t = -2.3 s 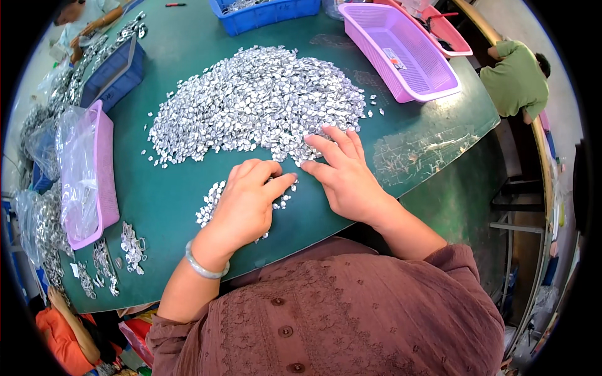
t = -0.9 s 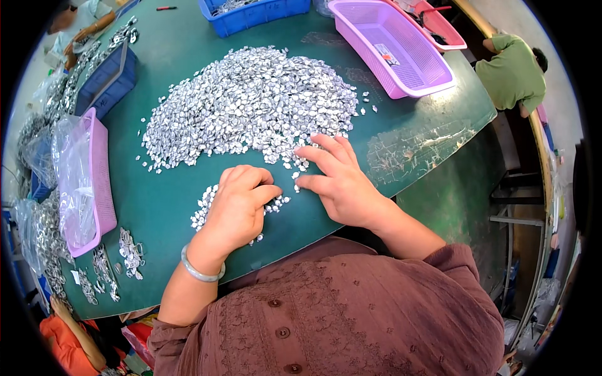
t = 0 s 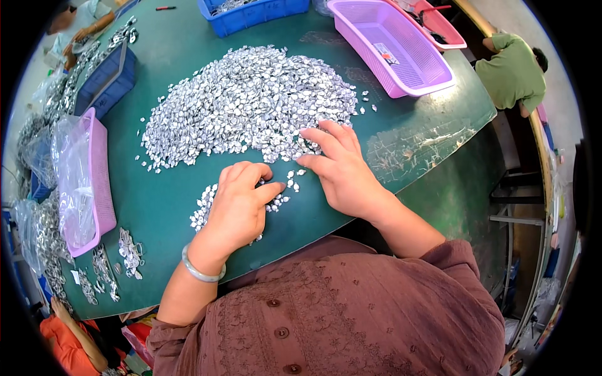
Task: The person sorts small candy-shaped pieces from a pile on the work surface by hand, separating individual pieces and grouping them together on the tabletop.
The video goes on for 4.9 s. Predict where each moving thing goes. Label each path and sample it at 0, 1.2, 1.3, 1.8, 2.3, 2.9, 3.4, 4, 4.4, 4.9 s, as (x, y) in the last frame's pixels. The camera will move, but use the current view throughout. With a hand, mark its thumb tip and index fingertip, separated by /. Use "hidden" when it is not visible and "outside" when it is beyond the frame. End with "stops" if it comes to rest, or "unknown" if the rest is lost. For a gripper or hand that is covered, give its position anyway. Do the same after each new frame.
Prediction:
left hand: (258, 196)/(280, 186) (269, 198)/(290, 188) (270, 198)/(289, 188) (260, 195)/(283, 181) (263, 197)/(285, 183) (274, 200)/(293, 192) (265, 195)/(287, 185) (269, 190)/(279, 181) (267, 190)/(277, 182) (262, 190)/(272, 181)
right hand: (318, 172)/(301, 164) (311, 179)/(308, 170) (305, 180)/(305, 172) (314, 170)/(312, 164) (318, 180)/(306, 172) (320, 170)/(307, 163) (310, 172)/(302, 166) (315, 172)/(313, 168) (312, 172)/(311, 169) (310, 173)/(309, 172)

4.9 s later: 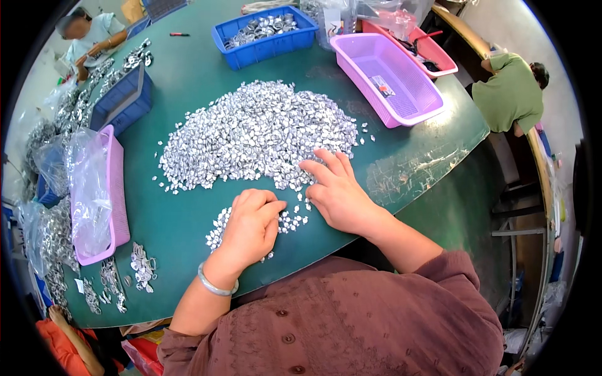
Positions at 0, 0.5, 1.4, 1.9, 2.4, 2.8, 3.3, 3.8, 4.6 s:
left hand: (273, 213)/(282, 206) (271, 212)/(280, 203) (263, 216)/(275, 204) (266, 214)/(277, 202) (266, 213)/(277, 203) (264, 218)/(278, 208) (264, 217)/(279, 208) (261, 216)/(275, 205) (258, 218)/(275, 208)
right hand: (316, 198)/(315, 198) (314, 198)/(313, 195) (293, 104)/(282, 101) (317, 204)/(305, 197) (300, 193)/(301, 190) (307, 195)/(306, 191) (315, 202)/(304, 198) (307, 199)/(294, 196) (291, 196)/(290, 195)

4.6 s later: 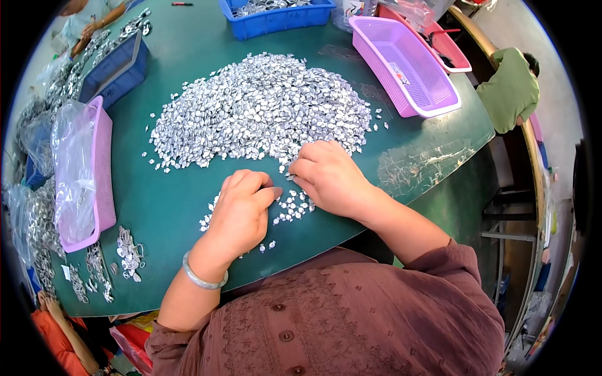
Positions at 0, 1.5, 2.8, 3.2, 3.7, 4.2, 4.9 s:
left hand: (258, 201)/(278, 191) (256, 195)/(275, 181) (255, 197)/(279, 180) (255, 197)/(277, 183) (255, 197)/(277, 183) (255, 195)/(274, 181) (256, 196)/(280, 178)
right hand: (295, 179)/(295, 177) (298, 180)/(292, 173) (305, 179)/(297, 175) (294, 177)/(296, 177) (309, 174)/(307, 171) (298, 177)/(288, 170) (298, 174)/(300, 176)

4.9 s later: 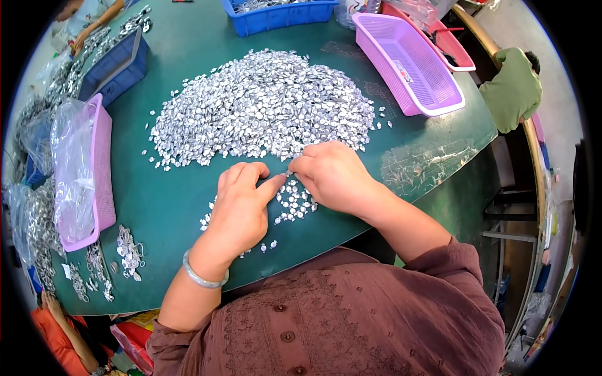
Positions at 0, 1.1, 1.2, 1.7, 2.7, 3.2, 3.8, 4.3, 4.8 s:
left hand: (258, 196)/(281, 178) (260, 195)/(282, 180) (263, 195)/(284, 181) (261, 189)/(278, 179) (261, 173)/(267, 168) (257, 179)/(267, 172) (263, 188)/(282, 176) (267, 199)/(289, 194) (262, 194)/(286, 187)
right hand: (300, 174)/(302, 176) (309, 174)/(299, 166) (309, 172)/(300, 164) (301, 174)/(303, 175) (297, 166)/(295, 169) (306, 161)/(301, 161) (323, 179)/(300, 171) (326, 179)/(313, 173) (320, 174)/(311, 169)

